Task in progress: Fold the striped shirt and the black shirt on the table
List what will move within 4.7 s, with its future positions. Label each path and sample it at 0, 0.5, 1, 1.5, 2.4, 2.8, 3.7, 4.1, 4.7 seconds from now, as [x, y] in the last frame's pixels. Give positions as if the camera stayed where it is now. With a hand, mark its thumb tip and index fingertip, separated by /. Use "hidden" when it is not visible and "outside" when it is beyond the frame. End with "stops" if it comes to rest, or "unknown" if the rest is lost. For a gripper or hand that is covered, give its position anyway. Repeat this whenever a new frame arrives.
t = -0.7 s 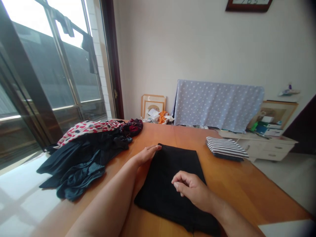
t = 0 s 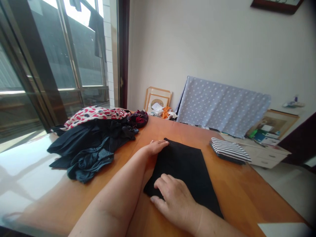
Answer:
left hand: [168, 142]/[171, 145] [169, 143]/[170, 145] [169, 143]/[170, 145] [168, 143]/[171, 145] [175, 153]/[172, 146] [177, 152]/[174, 146] [179, 154]/[174, 146] stops
right hand: [155, 199]/[156, 192] [157, 187]/[156, 190] [153, 194]/[153, 196] [151, 203]/[151, 199] [151, 214]/[152, 198] [182, 153]/[177, 154] [194, 163]/[196, 157] [198, 175]/[198, 168] [199, 180]/[196, 173]

